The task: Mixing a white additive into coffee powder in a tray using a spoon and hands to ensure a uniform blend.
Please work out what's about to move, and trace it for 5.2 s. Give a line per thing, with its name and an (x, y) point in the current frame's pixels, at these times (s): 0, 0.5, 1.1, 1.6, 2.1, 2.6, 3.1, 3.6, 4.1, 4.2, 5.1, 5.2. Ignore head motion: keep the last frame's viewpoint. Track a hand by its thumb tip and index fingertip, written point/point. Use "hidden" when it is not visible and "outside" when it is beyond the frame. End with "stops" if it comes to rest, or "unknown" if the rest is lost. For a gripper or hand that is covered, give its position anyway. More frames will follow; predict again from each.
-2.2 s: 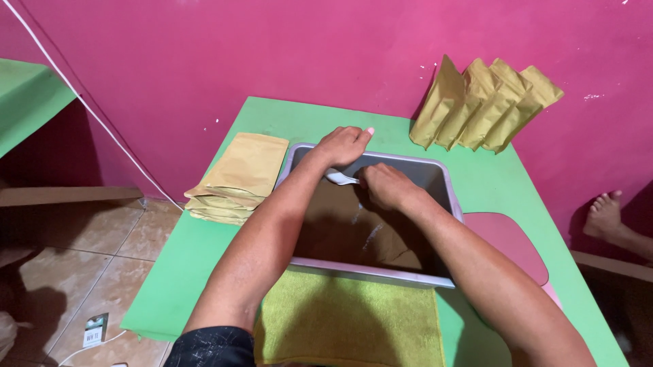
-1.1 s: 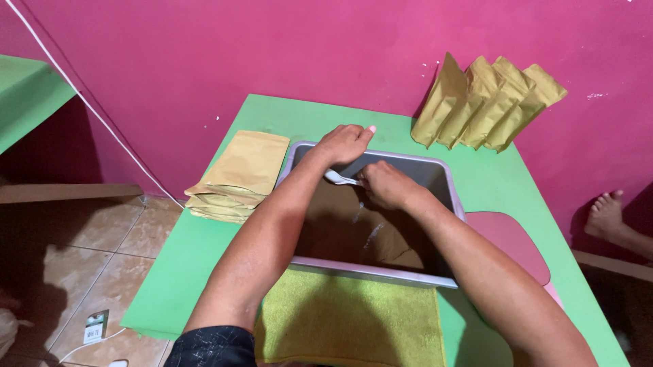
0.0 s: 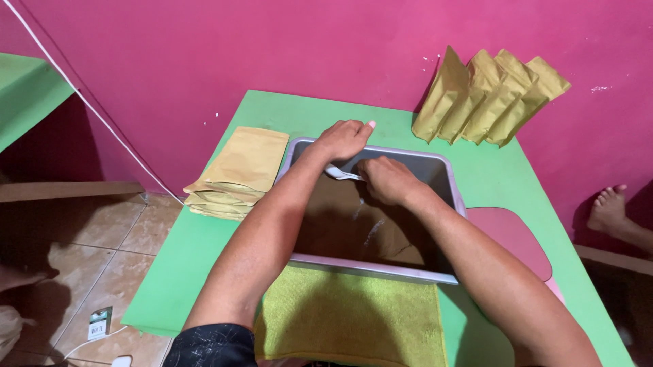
left hand: (374, 124)/(365, 143) (374, 123)/(364, 144) (374, 123)/(364, 144) (375, 123)/(365, 143) (375, 122)/(366, 143) (375, 123)/(365, 144) (375, 123)/(365, 144) (374, 124)/(365, 142) (372, 140)/(363, 142) stops
right hand: (371, 186)/(366, 185) (370, 190)/(361, 188) (370, 188)/(360, 186) (369, 188)/(362, 188) (364, 188)/(363, 187) (365, 190)/(358, 187) (367, 188)/(365, 186) (367, 189)/(363, 182) (367, 181)/(362, 177) (366, 176)/(360, 174) stops

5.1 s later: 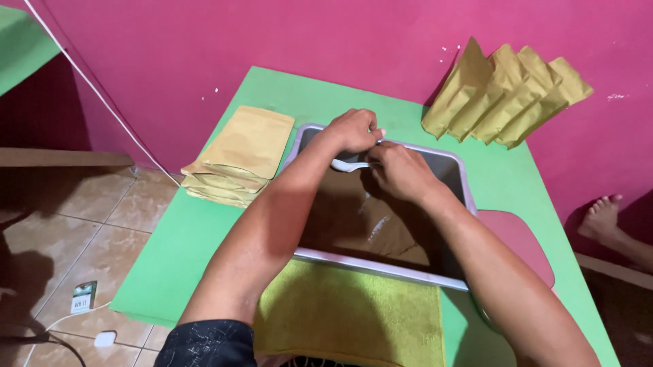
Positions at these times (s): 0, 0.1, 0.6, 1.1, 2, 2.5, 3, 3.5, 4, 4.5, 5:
white plastic spoon: (352, 166) (352, 165) (364, 172) (402, 172) (399, 189) (400, 196) hidden hidden hidden (347, 169) (338, 171)
right hand: (376, 171)/(372, 166) (374, 169)/(372, 166) (383, 171)/(378, 172) (422, 163)/(420, 168) (414, 168)/(415, 175) (410, 168)/(411, 177) (417, 164)/(417, 172) (388, 174)/(388, 183) (366, 185)/(368, 178) (356, 178)/(359, 179) (353, 174)/(351, 172)

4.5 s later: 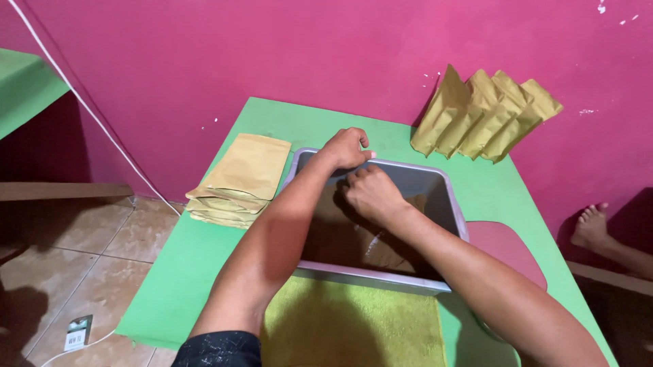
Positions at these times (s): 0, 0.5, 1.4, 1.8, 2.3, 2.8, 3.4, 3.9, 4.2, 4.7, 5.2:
white plastic spoon: (342, 183) (333, 185) (330, 226) (342, 218) (368, 205) (374, 227) (373, 226) (372, 225) (372, 225) (411, 224) (401, 215)
right hand: (351, 191)/(353, 192) (348, 188)/(346, 186) (335, 222)/(332, 230) (350, 225)/(337, 221) (372, 185)/(375, 185) (388, 210)/(378, 214) (366, 190)/(368, 187) (358, 202)/(362, 201) (379, 221)/(385, 220) (424, 210)/(413, 216) (356, 201)/(358, 204)

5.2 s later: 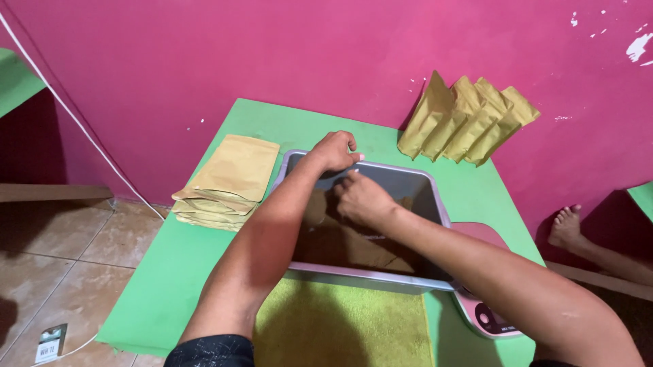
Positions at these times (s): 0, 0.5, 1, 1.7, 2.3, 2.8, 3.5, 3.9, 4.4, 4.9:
white plastic spoon: (390, 217) (381, 209) (372, 200) (349, 218) (395, 219) (355, 222) (396, 227) (354, 223) (384, 209) (372, 232)
right hand: (346, 203)/(348, 206) (349, 215)/(352, 213) (380, 190)/(382, 193) (354, 206)/(360, 213) (407, 204)/(410, 215) (368, 207)/(373, 218) (406, 211)/(407, 220) (364, 206)/(365, 221) (396, 193)/(397, 204) (387, 213)/(387, 226)

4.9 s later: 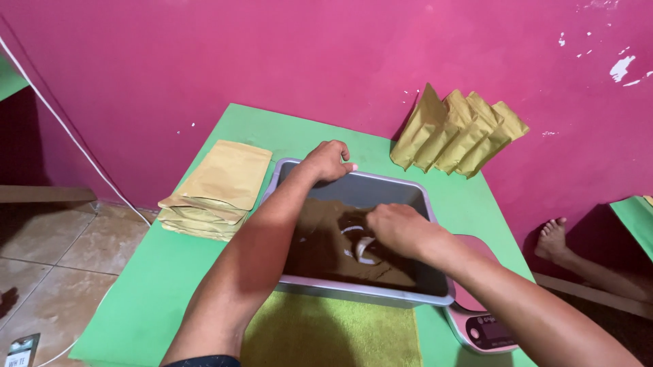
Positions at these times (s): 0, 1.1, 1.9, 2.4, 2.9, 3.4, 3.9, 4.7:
white plastic spoon: (363, 244) (392, 239) (346, 237) (355, 221) (389, 231) (390, 250) (353, 246) (355, 224)
right hand: (379, 224)/(379, 237) (406, 223)/(410, 236) (358, 223)/(362, 236) (364, 210)/(363, 222) (400, 223)/(403, 237) (407, 242)/(411, 255) (360, 241)/(368, 253) (363, 214)/(367, 227)

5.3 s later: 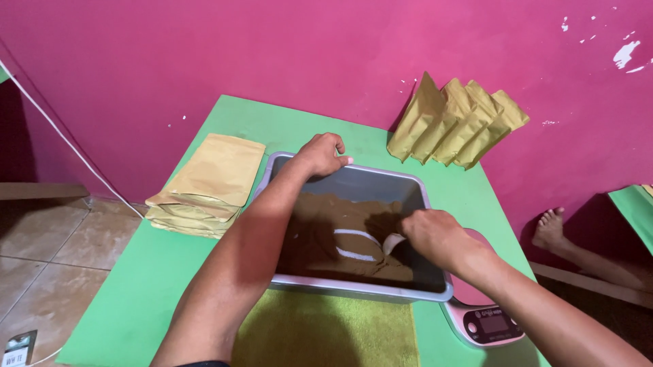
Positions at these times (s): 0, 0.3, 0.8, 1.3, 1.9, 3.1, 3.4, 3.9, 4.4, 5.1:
white plastic spoon: (393, 241) (369, 247) (310, 234) (349, 225) (375, 247) (367, 228) (394, 239) (350, 245) (309, 238) (380, 230)
right hand: (414, 232)/(418, 243) (387, 239)/(391, 251) (321, 219)/(326, 230) (345, 234)/(352, 225) (386, 241)/(389, 256) (379, 220)/(382, 236) (412, 235)/(414, 248) (360, 235)/(364, 248) (322, 228)/(328, 233) (394, 225)/(399, 236)

